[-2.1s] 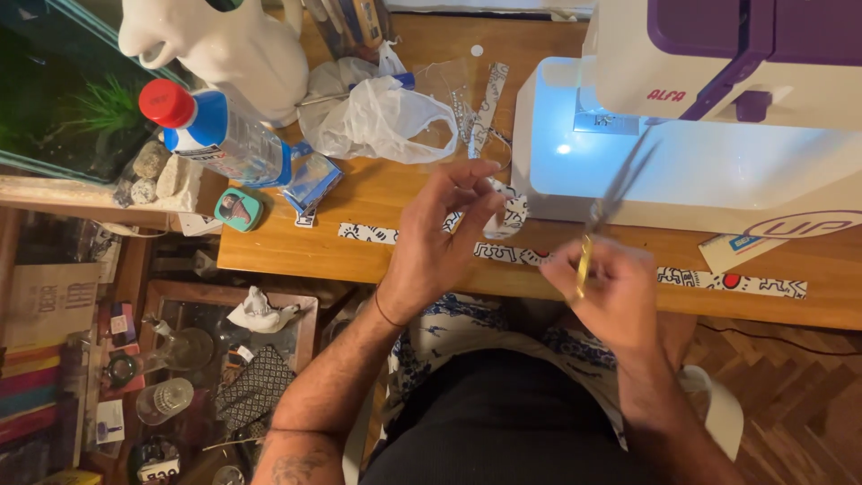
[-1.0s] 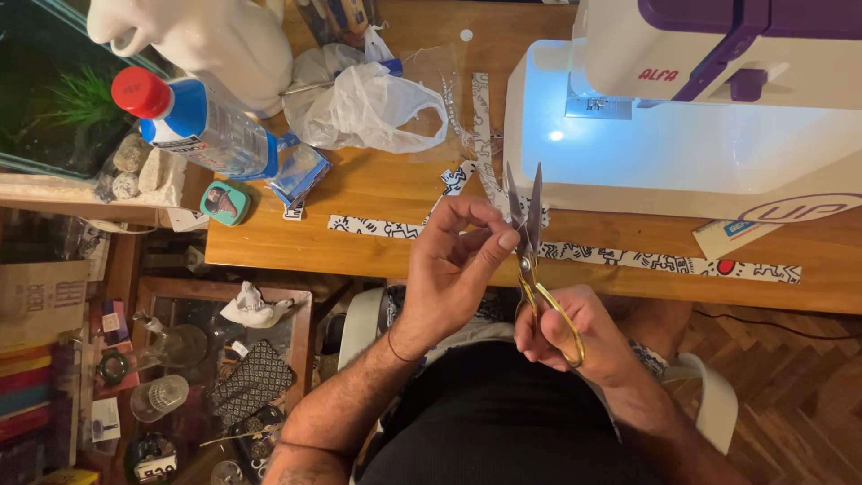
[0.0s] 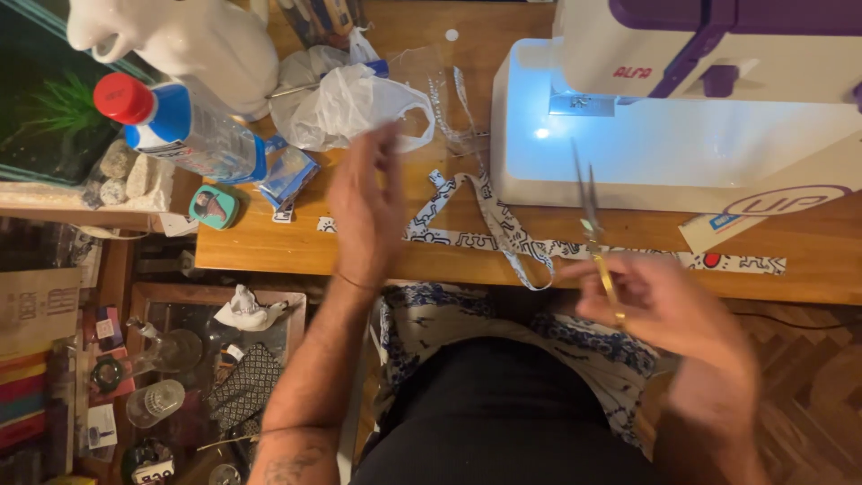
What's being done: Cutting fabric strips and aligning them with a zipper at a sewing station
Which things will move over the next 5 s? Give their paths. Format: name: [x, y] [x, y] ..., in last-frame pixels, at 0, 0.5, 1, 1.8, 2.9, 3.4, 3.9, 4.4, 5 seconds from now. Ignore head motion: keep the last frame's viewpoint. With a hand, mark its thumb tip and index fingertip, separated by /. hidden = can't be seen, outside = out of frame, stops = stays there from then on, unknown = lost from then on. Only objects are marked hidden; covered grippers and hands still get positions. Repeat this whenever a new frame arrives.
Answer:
gold-handled scissors: [595, 242] [839, 320] [841, 259] stops
black-and-white patterned fabric strip: [501, 222] [501, 222] [501, 222] [490, 219] [490, 225] [532, 278] [529, 405] outside outside
left hand: [396, 150]/[403, 126] [487, 265]/[481, 259] [460, 142]/[466, 126] [528, 156]/[501, 140] [457, 183]/[454, 149] [504, 315]/[500, 284] [439, 481]/[463, 445] outside outside
right hand: [584, 318]/[571, 282] [810, 353]/[833, 347] [798, 285]/[833, 298] [663, 248]/[677, 222] [537, 277]/[517, 263] [553, 313]/[591, 294] [650, 467]/[656, 440] outside outside

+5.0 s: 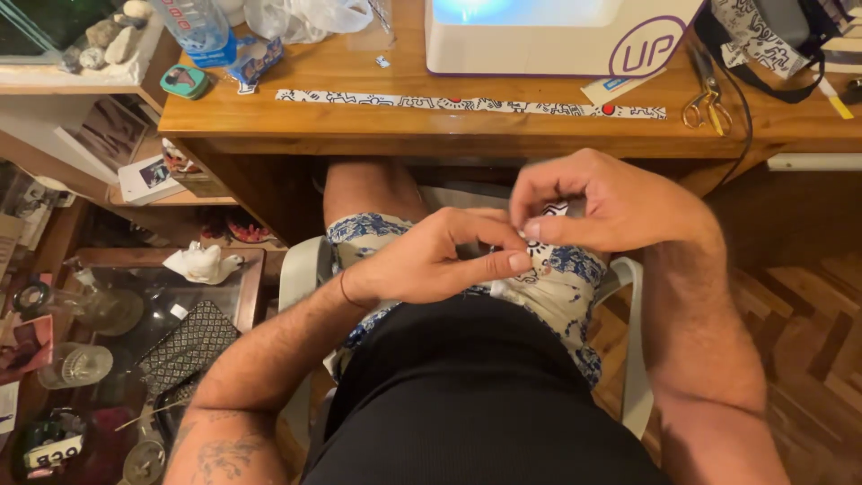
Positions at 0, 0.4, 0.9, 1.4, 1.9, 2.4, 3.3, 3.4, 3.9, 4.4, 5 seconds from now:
gold-handled scissors: [707, 92] [710, 92] [725, 113] [822, 130] [572, 65] [569, 70] [571, 75] [568, 78] [716, 9] [634, 35] [616, 52]
black-and-white patterned fabric strip: [539, 242] [493, 241] [498, 184] [514, 102] [542, 69] [542, 84] [537, 90] [536, 89] [542, 97] [497, 119] [512, 96]
left hand: [526, 262]/[528, 268] [498, 227]/[502, 232] [493, 161]/[496, 165] [500, 42]/[500, 43] [533, 17]/[529, 15] [542, 18]/[544, 17] [543, 22]/[545, 23] [541, 22]/[546, 25] [552, 29]/[556, 32] [543, 42]/[535, 38] [531, 30]/[525, 20]
right hand: [526, 228]/[517, 224] [704, 106]/[712, 110] [716, 144]/[740, 155] [762, 144]/[795, 169] [522, 103]/[545, 79] [517, 115]/[572, 93] [516, 111]/[580, 111] [517, 108]/[578, 112] [600, 67]/[616, 49] [549, 103]/[554, 90] [548, 102]/[610, 86]

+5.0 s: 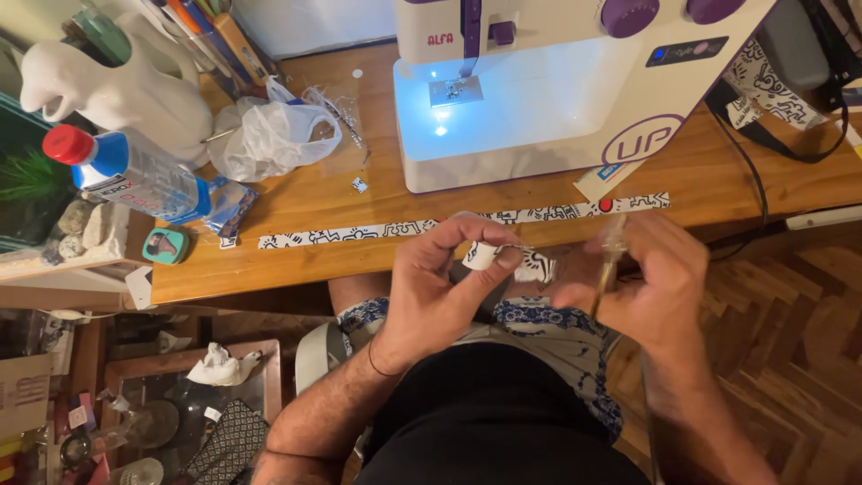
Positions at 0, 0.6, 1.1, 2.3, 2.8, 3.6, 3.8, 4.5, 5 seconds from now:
gold-handled scissors: [613, 249] [569, 284] [568, 288] [731, 194] [718, 171] stops
black-and-white patterned fabric strip: [505, 260] [498, 279] [502, 278] [482, 304] [490, 334] [469, 258] [469, 252] [464, 245] [452, 247]
left hand: [516, 256]/[508, 240] [533, 282]/[529, 275] [531, 283]/[517, 282] [501, 309]/[494, 301] [508, 338]/[496, 330] [311, 267]/[308, 265] [306, 257]/[298, 254] [469, 285]/[444, 229] [455, 275]/[426, 217]
right hand: [544, 300]/[610, 262] [526, 336]/[613, 294] [524, 340]/[612, 302] [711, 225]/[725, 236] [643, 221]/[645, 206] [628, 239]/[636, 253] [637, 224]/[662, 238] [487, 253]/[483, 216] [486, 238]/[475, 212]

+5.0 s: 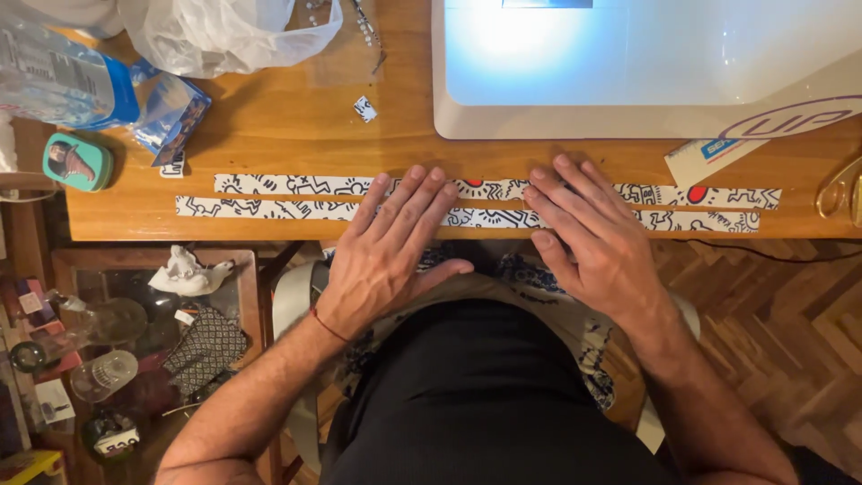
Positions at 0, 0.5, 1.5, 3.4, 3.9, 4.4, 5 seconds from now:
black-and-white patterned fabric strip: [478, 217] [490, 222] [461, 257] stops
long black zipper: outside outside outside hidden hidden [598, 292] [386, 353]
left hand: [479, 265]/[455, 186] [514, 296]/[485, 191] [516, 244]/[540, 205] [548, 264]/[558, 242] outside [483, 367]/[481, 359] [350, 389]/[344, 353]
right hand: [533, 231]/[524, 188] [549, 218]/[518, 199] [722, 294]/[751, 210] unknown

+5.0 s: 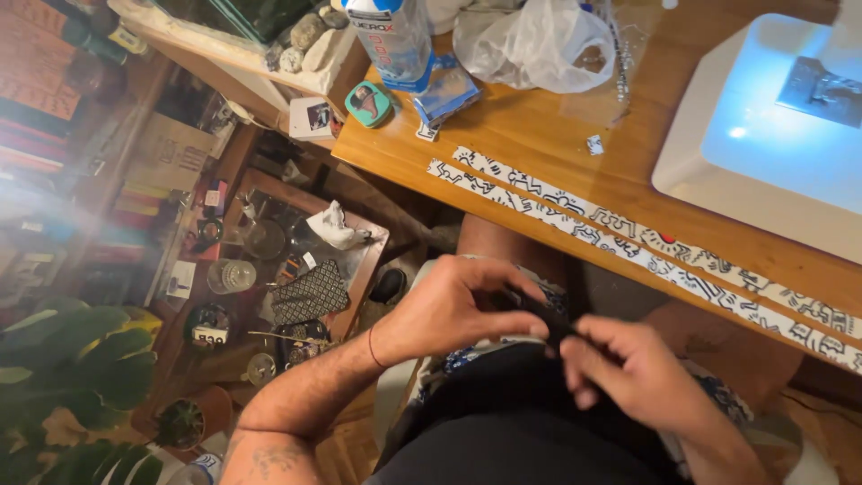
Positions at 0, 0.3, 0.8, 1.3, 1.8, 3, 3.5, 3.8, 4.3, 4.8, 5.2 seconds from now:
long black zipper: [559, 327] [554, 223] [512, 172] [508, 157] [505, 192] [501, 192] [516, 198] [566, 210] [632, 237] [660, 244] [675, 250]
left hand: [543, 332]/[541, 304] [464, 203]/[457, 184] [464, 222]/[439, 178] [475, 241]/[441, 178] [474, 245]/[442, 179] [480, 270]/[450, 181] [482, 271]/[451, 178] [492, 277]/[457, 186] [495, 272]/[459, 186] [496, 269]/[456, 193] [502, 270]/[457, 196]
right hand: [562, 350]/[571, 376] [510, 218]/[520, 235] [504, 181]/[512, 196] [494, 169]/[489, 166] [482, 172]/[491, 185] [482, 174]/[490, 185] [501, 192]/[511, 189] [677, 270]/[674, 280] [824, 337]/[837, 351] [817, 338]/[830, 344] [821, 344]/[837, 346]

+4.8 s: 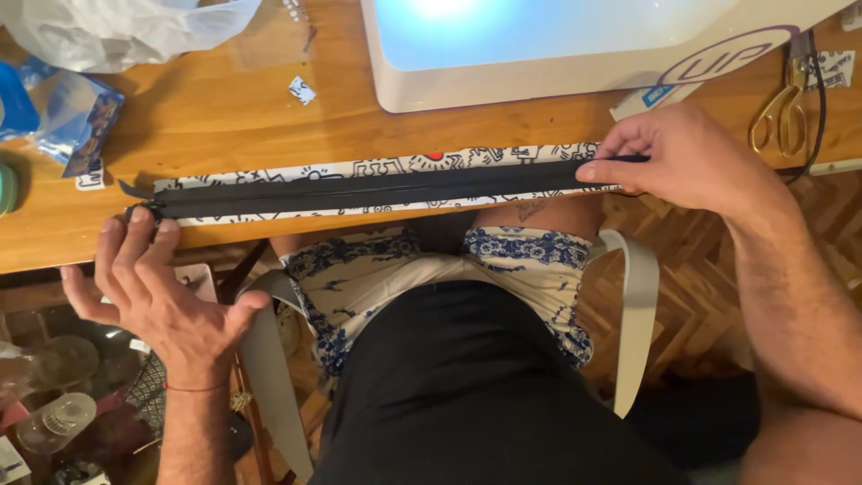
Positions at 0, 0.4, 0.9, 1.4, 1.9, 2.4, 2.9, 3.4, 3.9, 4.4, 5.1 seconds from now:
long black zipper: [397, 189] [411, 190] [413, 190] [429, 187] [429, 187] [426, 189] [435, 188] [425, 192] [427, 185] [386, 210] [386, 210]
left hand: [265, 302]/[174, 233] [268, 302]/[175, 236] [272, 297]/[178, 236] [275, 299]/[176, 235] [271, 299]/[174, 237] [260, 308]/[173, 239] [260, 268]/[169, 212] [234, 238]/[140, 249] [202, 250]/[139, 261] [251, 282]/[205, 286] [343, 327]/[266, 264]
right hand: [586, 180]/[599, 177] [591, 184]/[605, 177] [610, 182]/[613, 173] [643, 179]/[643, 171] [658, 179]/[660, 169] [644, 178]/[686, 155] [638, 180]/[693, 157] [631, 177]/[678, 155] [630, 161]/[671, 139] [544, 247]/[548, 201] [540, 260]/[556, 225]

